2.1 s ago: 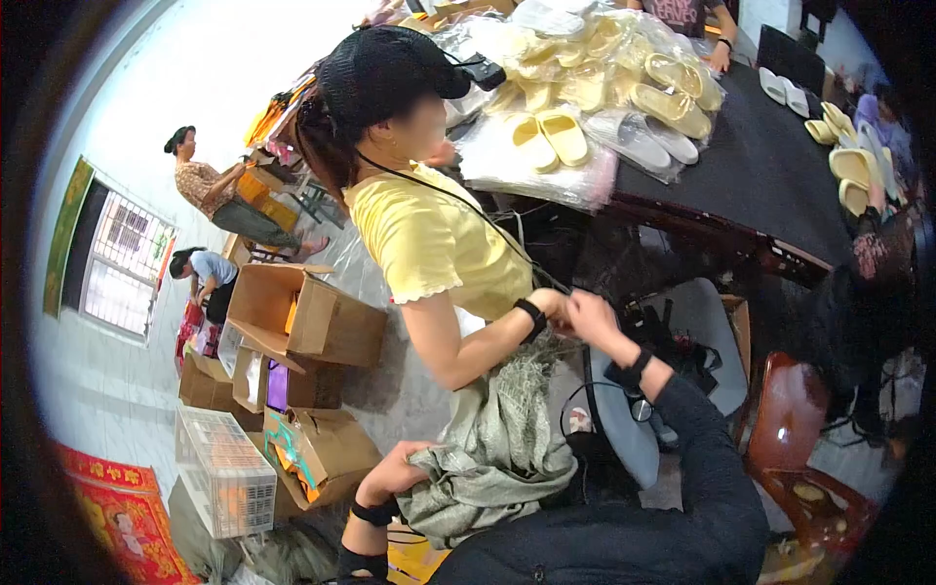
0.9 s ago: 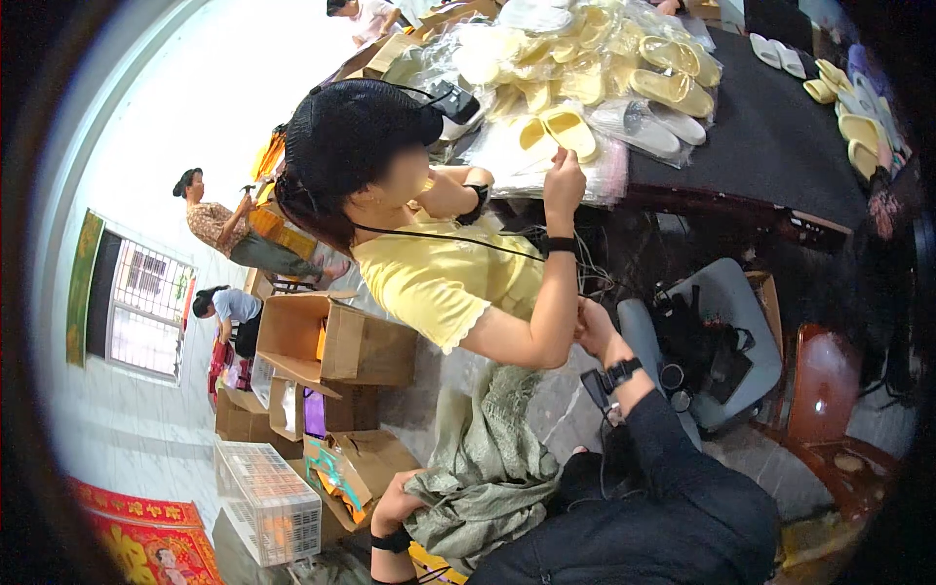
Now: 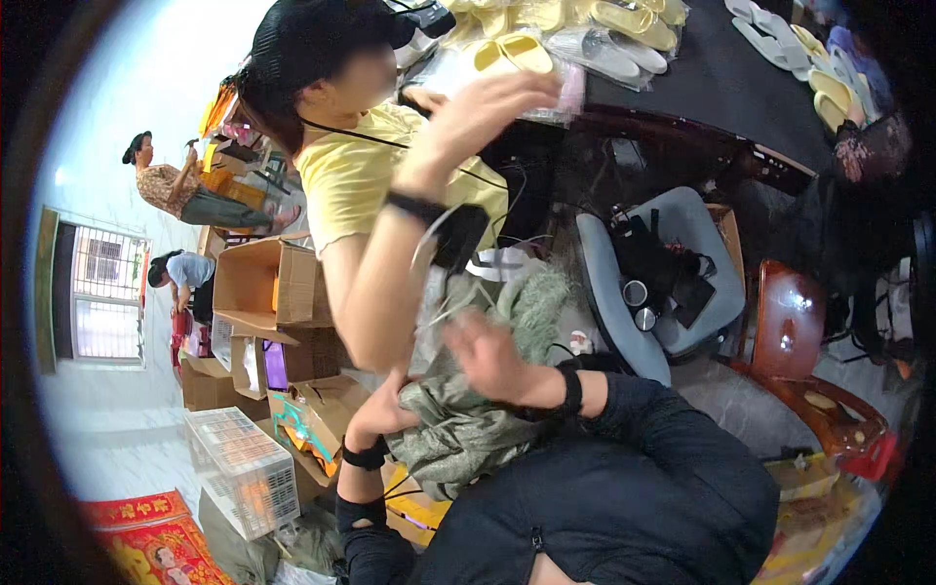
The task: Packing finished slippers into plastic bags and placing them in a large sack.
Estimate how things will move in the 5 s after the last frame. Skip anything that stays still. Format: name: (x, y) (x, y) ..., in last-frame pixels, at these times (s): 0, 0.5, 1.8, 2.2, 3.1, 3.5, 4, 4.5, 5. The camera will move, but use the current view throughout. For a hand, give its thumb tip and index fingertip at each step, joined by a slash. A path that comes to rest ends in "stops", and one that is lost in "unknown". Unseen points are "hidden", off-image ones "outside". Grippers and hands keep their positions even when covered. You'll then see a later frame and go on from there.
crumpled green woven sack: (475, 402) (504, 407) (496, 409) (536, 368) (552, 321) (561, 332) (522, 392) (436, 403) (417, 420)
left hand: (429, 418)/(414, 342) (466, 447)/(517, 397) (445, 445)/(475, 429) (463, 421)/(502, 397) (525, 388)/(549, 304) (575, 425)/(637, 408) (459, 455)/(472, 426) (366, 426)/(376, 424) (335, 427)/(346, 426)
right hand: (450, 336)/(446, 314) (434, 492)/(444, 486) (658, 172)/(643, 178) (594, 100)/(579, 117) (711, 355)/(697, 358) (495, 462)/(497, 470) (358, 463)/(355, 454) (498, 398)/(495, 393) (658, 368)/(641, 376)

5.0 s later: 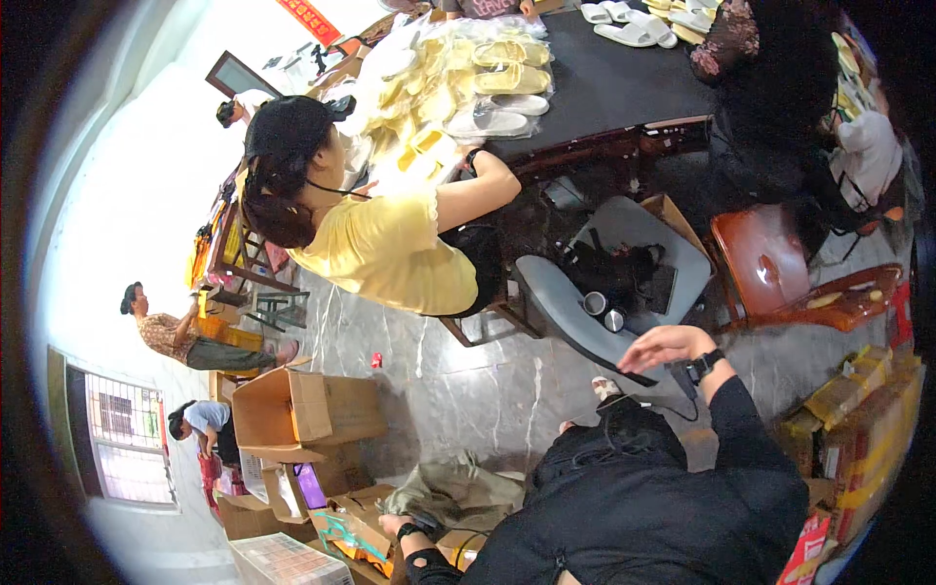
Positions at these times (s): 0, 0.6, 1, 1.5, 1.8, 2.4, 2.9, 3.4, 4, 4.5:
crumpled green woven sack: (456, 494) (486, 442) (491, 433) (497, 437) (499, 429) (506, 438) (515, 442) (530, 440) (617, 425) (816, 385)
stack of clear plastic bags: (420, 164) (420, 164) (420, 164) (420, 164) (420, 164) (420, 164) (482, 202) (569, 263) (850, 438) hidden
left hand: (378, 518)/(390, 517) (412, 472)/(418, 464) (419, 485)/(425, 479) (410, 462)/(417, 459) (423, 444)/(435, 450) (431, 476)/(442, 478) (442, 477)/(452, 479) (466, 448)/(475, 447) (652, 445)/(641, 440) (832, 430)/(829, 422)
right hand: (637, 348)/(627, 364) (600, 229)/(589, 237) (553, 213)/(543, 228) (546, 187)/(537, 214) (536, 189)/(537, 224) (518, 174)/(521, 210) (516, 190)/(540, 194) (614, 295)/(616, 288) (830, 484)/(836, 469) unknown

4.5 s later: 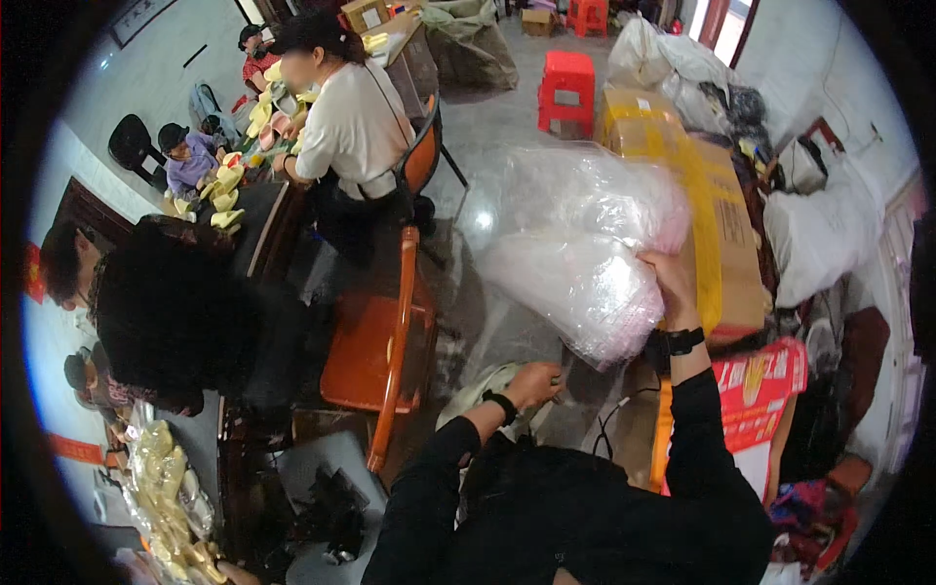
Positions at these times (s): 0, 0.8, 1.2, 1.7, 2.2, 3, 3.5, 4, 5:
crumpled green woven sack: (490, 398) (467, 280) (491, 184) (494, 130) (485, 150) (568, 174) (572, 181) (727, 381) (532, 236)
stack of clear plastic bags: (578, 249) (574, 92) (558, 60) (553, 24) (478, 11) (492, 18) (524, 5) (490, 10) (462, 50)
left hand: (562, 381)/(552, 379) (482, 244)/(474, 252) (501, 162)/(495, 175) (495, 120)/(490, 130) (505, 134)/(508, 146) (604, 143)/(613, 149) (600, 203)/(602, 218) unknown
right hand: (642, 254)/(637, 245) (629, 119)/(622, 124) (606, 74)/(601, 78) (585, 23)/(582, 28) (497, 33)/(497, 40) (466, 51)/(456, 56) (473, 93)/(474, 100) (451, 133)/(451, 141) (479, 130)/(471, 145)

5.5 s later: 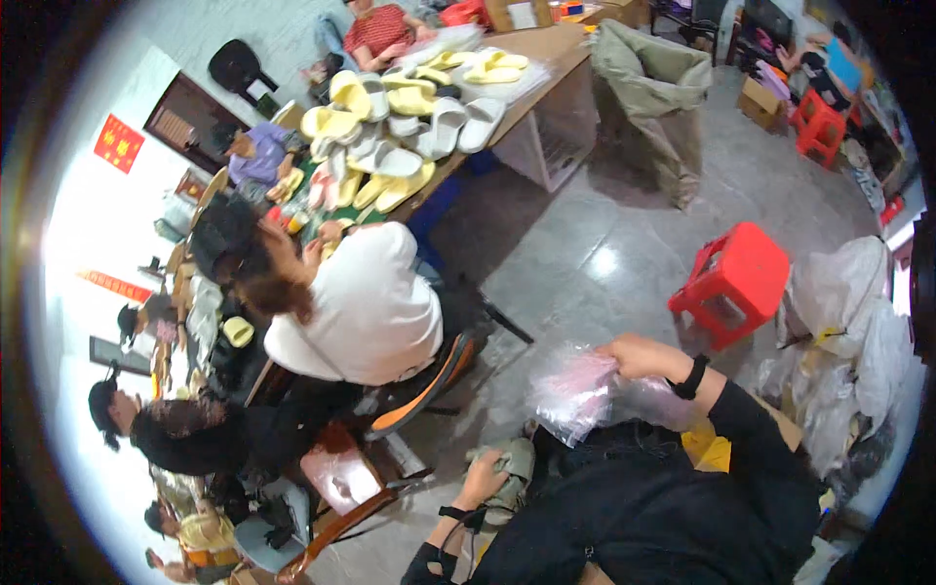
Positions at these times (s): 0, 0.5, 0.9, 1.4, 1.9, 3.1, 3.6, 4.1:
crumpled green woven sack: (505, 480) (578, 322) (590, 259) (613, 114) (587, 65) hidden hidden hidden
stack of clear plastic bags: (585, 389) (684, 242) (711, 165) (719, 136) (704, 118) (703, 89) (692, 73) (712, 67)
left hand: (506, 470)/(502, 454) (585, 307)/(582, 295) (606, 223)/(605, 213) (584, 93)/(575, 86) (587, 86)/(594, 71) (551, 139)/(554, 146) (578, 150)/(581, 157) (585, 148)/(589, 159)
right hand: (620, 370)/(595, 358) (717, 232)/(705, 224) (738, 164)/(728, 154) (747, 127)/(740, 123) (734, 105)/(727, 102) (725, 71)/(720, 71) (720, 57)/(717, 55) (741, 48)/(733, 45)

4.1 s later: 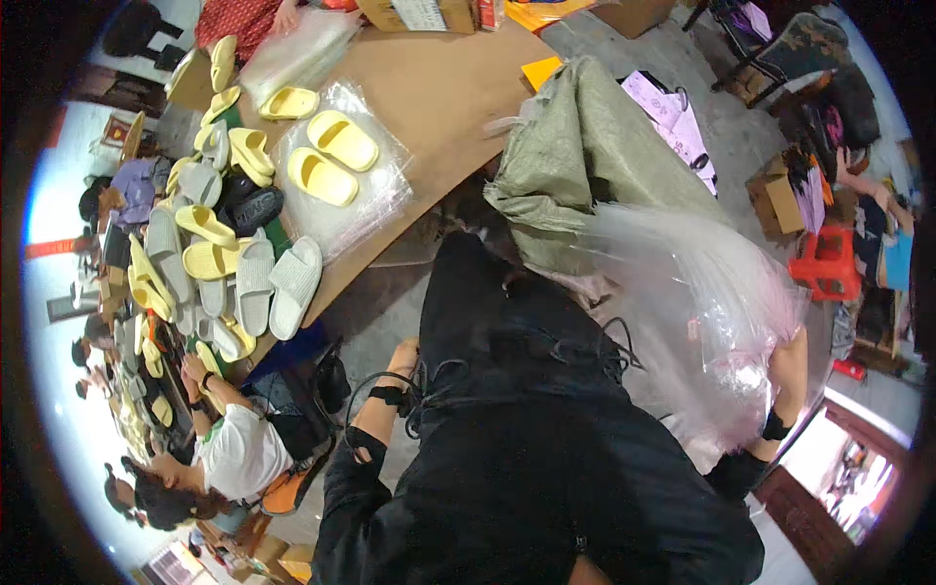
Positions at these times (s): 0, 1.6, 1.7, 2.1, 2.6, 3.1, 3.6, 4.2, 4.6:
stack of clear plastic bags: (699, 322) (516, 186) (513, 182) (584, 166) (553, 104) (394, 51) (339, 160) (336, 149) (330, 154)
pair of yellow slippers: (332, 158) (332, 158) (332, 158) (341, 153) (222, 142) (153, 170) (164, 177) (325, 132) (356, 168)
left hand: (422, 338)/(428, 344) (343, 247)/(345, 222) (349, 227)/(349, 202) (370, 148)/(352, 140) (237, 147)/(218, 148) (154, 168)/(143, 165) (167, 175)/(157, 169) (332, 150)/(319, 143) (377, 208)/(371, 197)
right hand: (776, 346)/(775, 316) (694, 228)/(694, 205) (693, 235)/(694, 213) (765, 275)/(763, 255) (707, 164)/(697, 157) (529, 89)/(523, 89) (398, 187)/(400, 184) (394, 202)/(391, 208) (417, 161)/(416, 166)

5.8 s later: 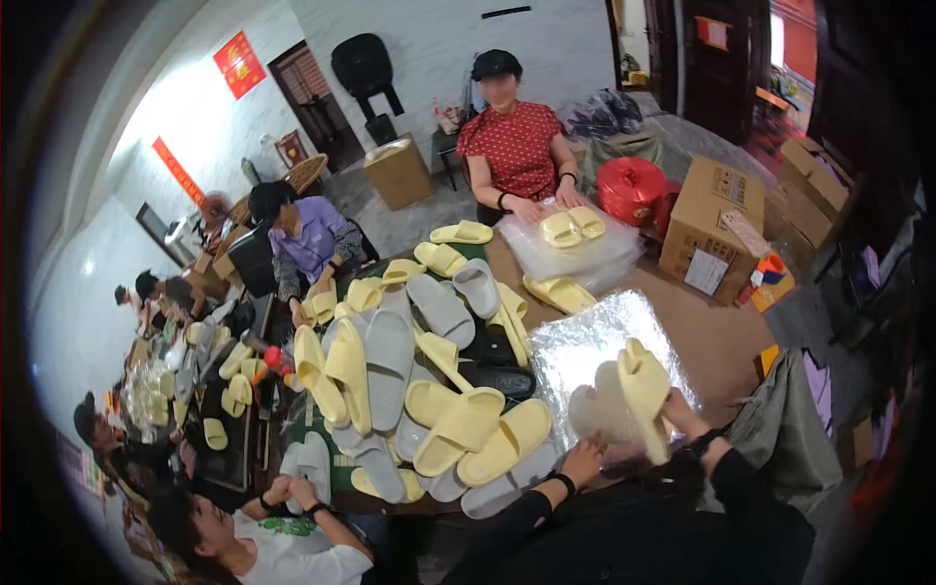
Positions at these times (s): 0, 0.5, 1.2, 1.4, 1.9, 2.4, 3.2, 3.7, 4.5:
pair of yellow slippers: (643, 398) (664, 457) (669, 443) (673, 429) (667, 404) (659, 388) (615, 361) (582, 381) (604, 385)
single clear plastic bag: hidden hidden (609, 372) (606, 373) (606, 378) (610, 378) (610, 374) (591, 378) (610, 380)
left hand: (596, 461)/(605, 442) (604, 459)/(601, 443) (607, 423)/(611, 413) (612, 421)/(616, 403) (627, 409)/(623, 387) (654, 428)/(672, 404) (670, 438)/(683, 419) (636, 426)/(639, 410) (620, 406)/(605, 387)
right hand: (648, 403)/(645, 394) (679, 456)/(674, 458) (684, 443)/(675, 440) (685, 436)/(673, 429) (674, 416)/(666, 402) (658, 392)/(654, 399) (610, 363)/(616, 357) (584, 388)/(585, 386) (656, 358)/(643, 347)

